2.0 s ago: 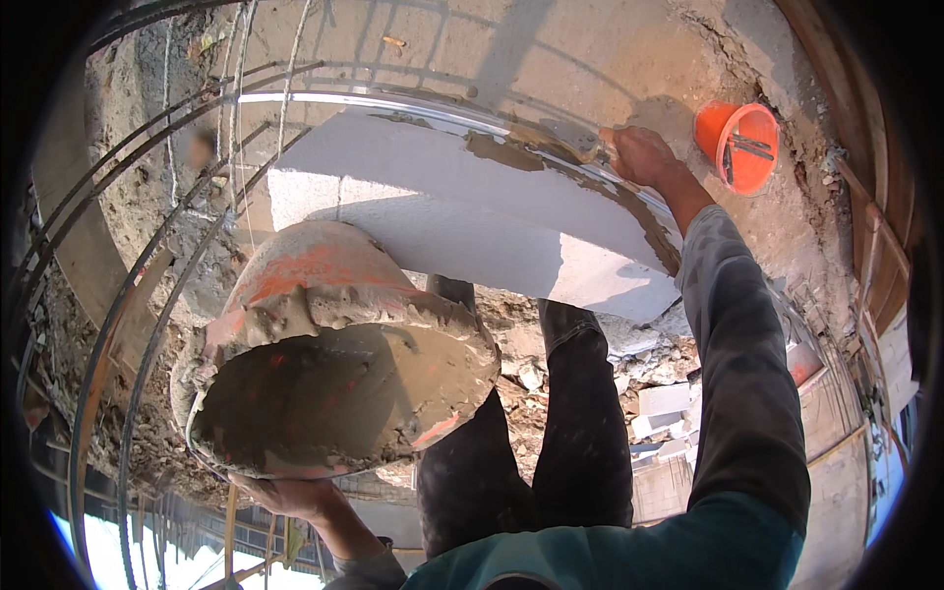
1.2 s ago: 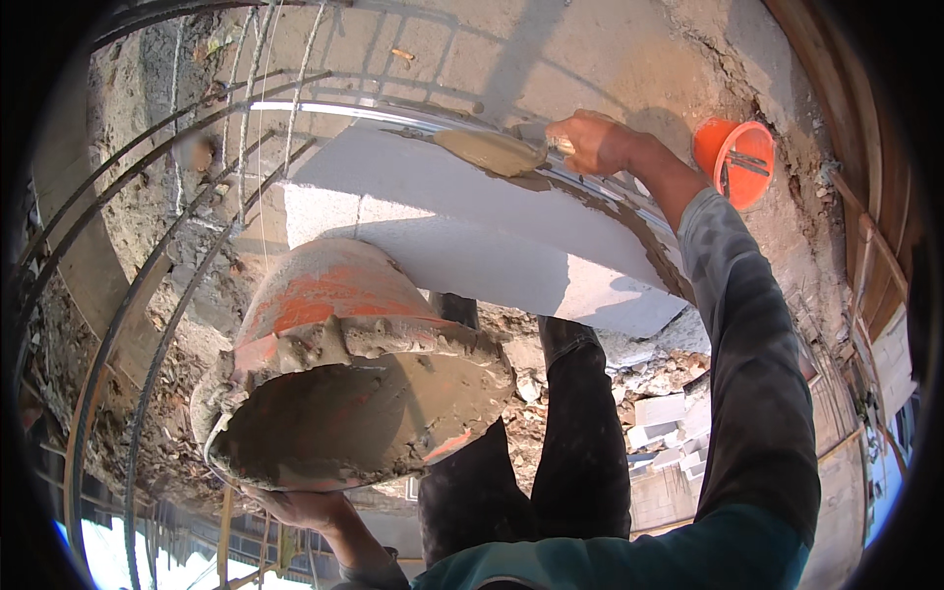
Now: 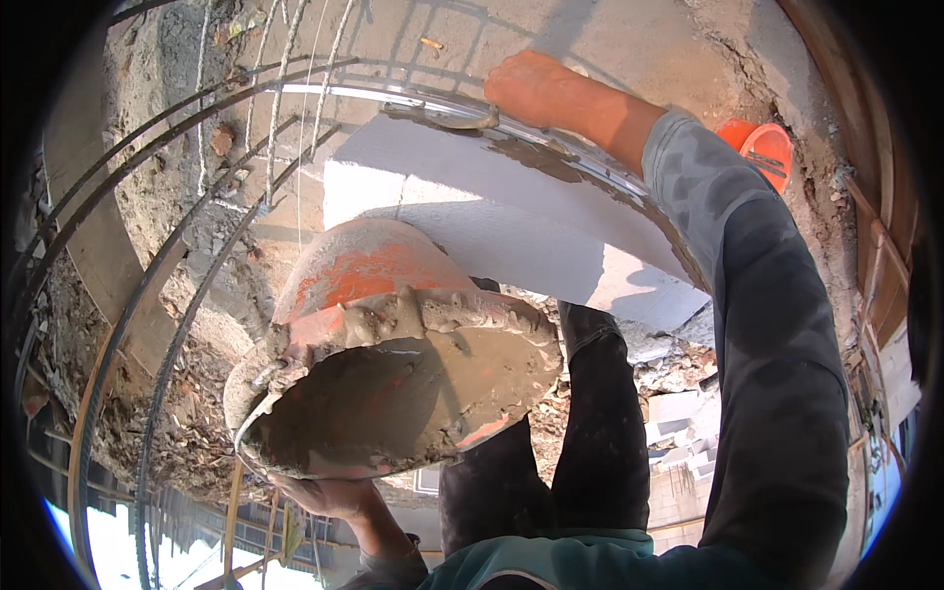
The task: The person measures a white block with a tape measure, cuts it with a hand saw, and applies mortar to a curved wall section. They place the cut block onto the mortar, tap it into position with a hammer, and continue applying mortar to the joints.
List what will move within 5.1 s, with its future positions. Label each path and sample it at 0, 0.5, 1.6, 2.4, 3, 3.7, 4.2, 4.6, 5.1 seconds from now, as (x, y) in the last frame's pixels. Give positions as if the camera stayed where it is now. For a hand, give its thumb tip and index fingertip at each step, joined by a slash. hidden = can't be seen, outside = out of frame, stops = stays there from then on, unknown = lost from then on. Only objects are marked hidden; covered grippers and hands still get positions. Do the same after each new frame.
orange bucket of smooth wet mortar: (395, 361) (377, 359) (375, 356) (361, 350) (361, 347) (353, 350) (356, 353) (351, 345) (334, 267)
rounded trowel with wooden handle: (450, 118) (591, 150) (565, 161) (575, 172) (673, 232) (633, 188) (495, 139) (550, 157) (739, 317)
left hand: (314, 444)/(265, 442) (305, 451)/(262, 443) (274, 468)/(262, 437) (319, 443)/(264, 443) (288, 442)/(261, 430) (289, 450)/(256, 441) (289, 460)/(265, 443) (278, 466)/(261, 444) (259, 358)/(222, 344)
right hand: (516, 94)/(513, 99) (662, 162)/(646, 152) (631, 163)/(622, 157) (645, 188)/(633, 177) (720, 236)/(717, 234) (691, 197)/(673, 181) (574, 125)/(544, 110) (597, 145)/(595, 144) (775, 359)/(777, 338)

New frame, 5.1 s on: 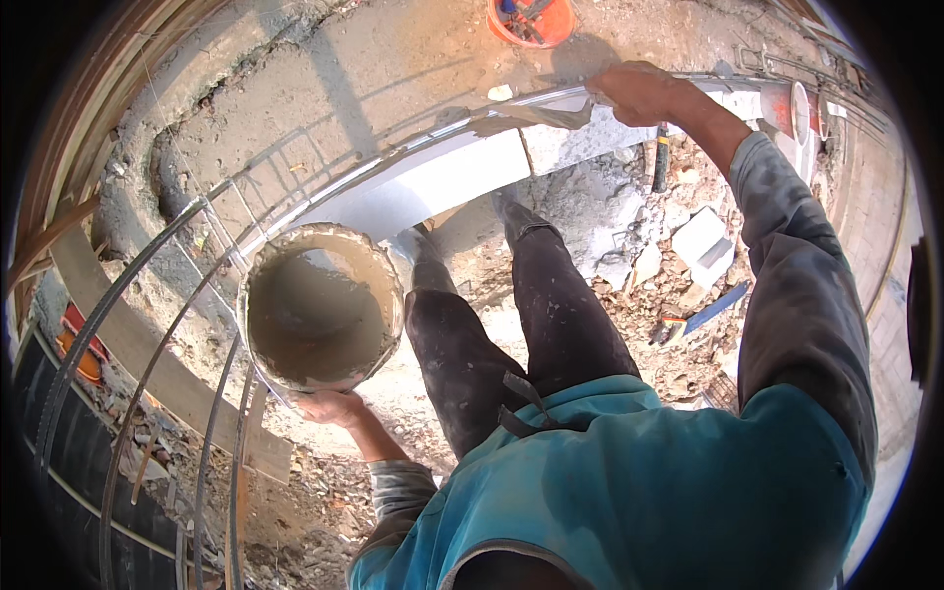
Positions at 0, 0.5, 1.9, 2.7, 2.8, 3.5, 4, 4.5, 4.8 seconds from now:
orange bucket of smooth wet mortar: (320, 307) (362, 275) (390, 237) (376, 239) (372, 240) (353, 238) (320, 208) (451, 215) (549, 220)
rounded trowel with wooden handle: (546, 114) (466, 304) (529, 164) (532, 174) (554, 172) (487, 194) (498, 249) (541, 314) (615, 290)
left hand: (303, 378)/(286, 388) (286, 334)/(289, 323) (301, 274)/(311, 283) (276, 282)/(290, 293) (275, 285)/(285, 288) (258, 273)/(252, 260) (227, 219)/(223, 216) (364, 202)/(321, 181) (459, 185)/(450, 161)
right hand: (619, 101)/(599, 88) (533, 351)/(541, 321) (516, 239)/(533, 216) (528, 232)/(541, 214) (538, 225)/(552, 209) (481, 248)/(496, 232) (478, 309)/(482, 293) (512, 394)/(535, 358) (579, 378)/(607, 340)

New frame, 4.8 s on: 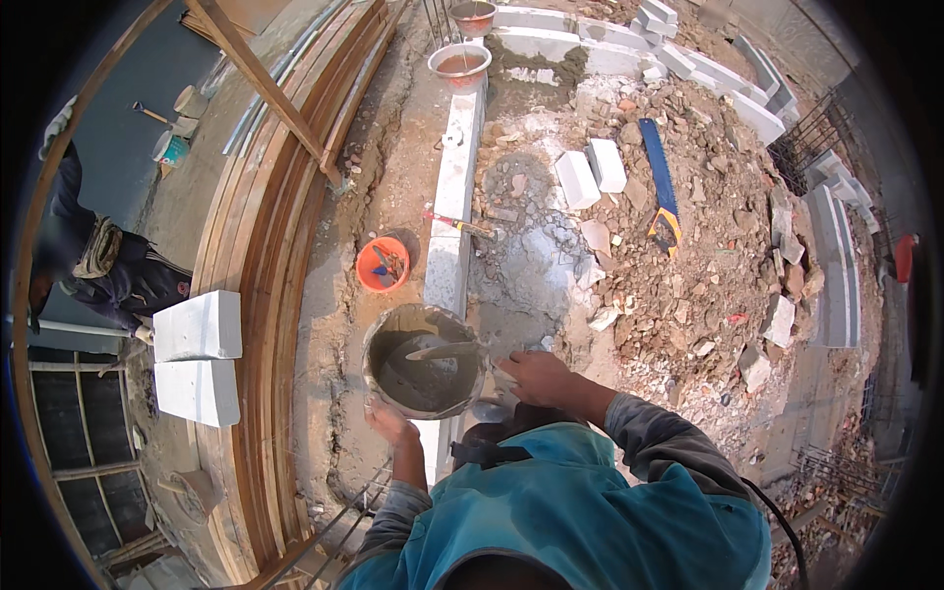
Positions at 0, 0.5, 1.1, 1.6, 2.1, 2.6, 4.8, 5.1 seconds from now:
orange bucket of smooth wet mortar: (425, 361) (408, 341) (378, 438) (363, 448) (254, 442) (213, 380) (202, 245) (202, 245)
rounded trowel with wooden handle: (447, 353) (542, 311) (661, 319) (667, 283) (670, 250) (658, 362) hidden hidden
left hand: (369, 397)/(374, 391) (359, 384)/(366, 374) (351, 453)/(352, 458) (326, 465)/(329, 460) (189, 471)/(191, 459) (115, 391)/(120, 383) (161, 132)/(173, 86) (181, 92)/(198, 54)
right hand: (514, 387)/(498, 359) (611, 316)/(583, 301) (673, 362)/(675, 353) (672, 354)/(680, 352) (691, 282)/(695, 274) (663, 393)/(671, 388) (131, 131)/(132, 100) (206, 47)/(219, 12)

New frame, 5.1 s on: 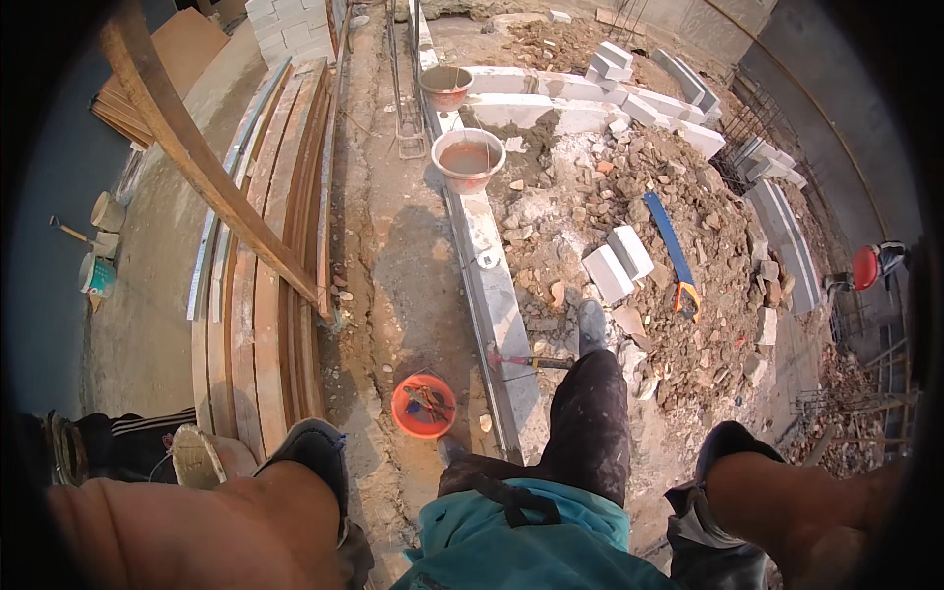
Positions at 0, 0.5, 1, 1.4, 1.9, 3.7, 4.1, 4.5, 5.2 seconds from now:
rounded trowel with wooden handle: hidden (403, 290) (402, 558) (362, 485) (387, 556) (536, 441) (493, 463) (375, 475) (266, 583)
white-rimmed bucket of water: (468, 158) (468, 158) (481, 156) (612, 189) (698, 406) hidden hidden hidden hidden
left hand: (378, 565)/(231, 268) (441, 301)/(456, 296) (429, 543)/(435, 540) (397, 497)/(399, 491) (419, 579)/(426, 581) outside outside outside outside
right hand: (845, 510)/(886, 458) (494, 281)/(484, 258) (490, 132)/(491, 138) (655, 99)/(653, 107) (748, 384)/(745, 388) (579, 443)/(579, 437) (552, 460)/(548, 448) (459, 469)/(454, 447) (291, 561)/(271, 554)

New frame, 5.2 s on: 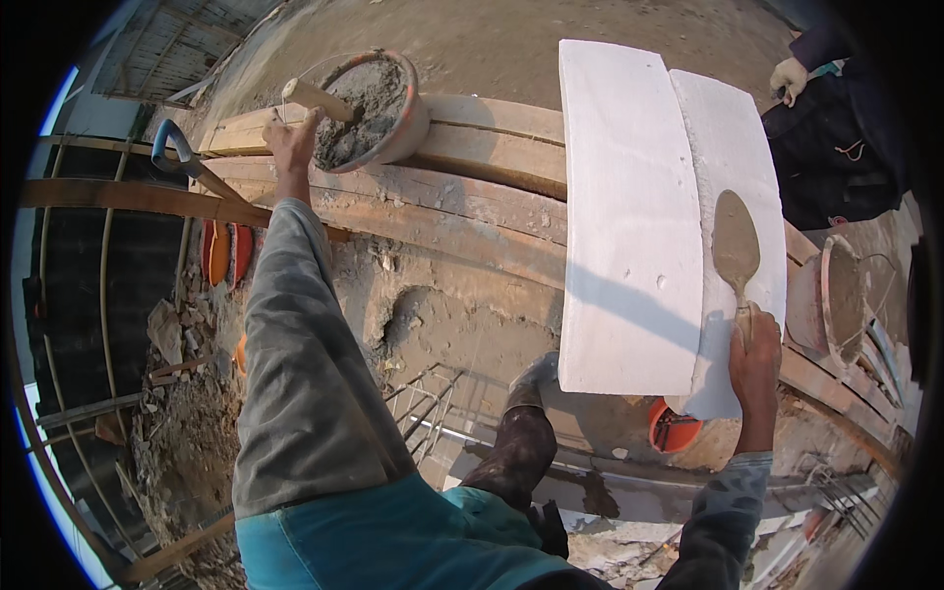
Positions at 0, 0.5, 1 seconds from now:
orange bucket of coarse mortar: (369, 114) (371, 109) (490, 353)
trowel with thick pale handle: (320, 100) (320, 100) (314, 235)
left hand: (316, 108)/(290, 107) (284, 92)/(294, 113) (267, 166)/(286, 184)
right hand: (744, 332)/(760, 305) (745, 457)/(771, 437) outside

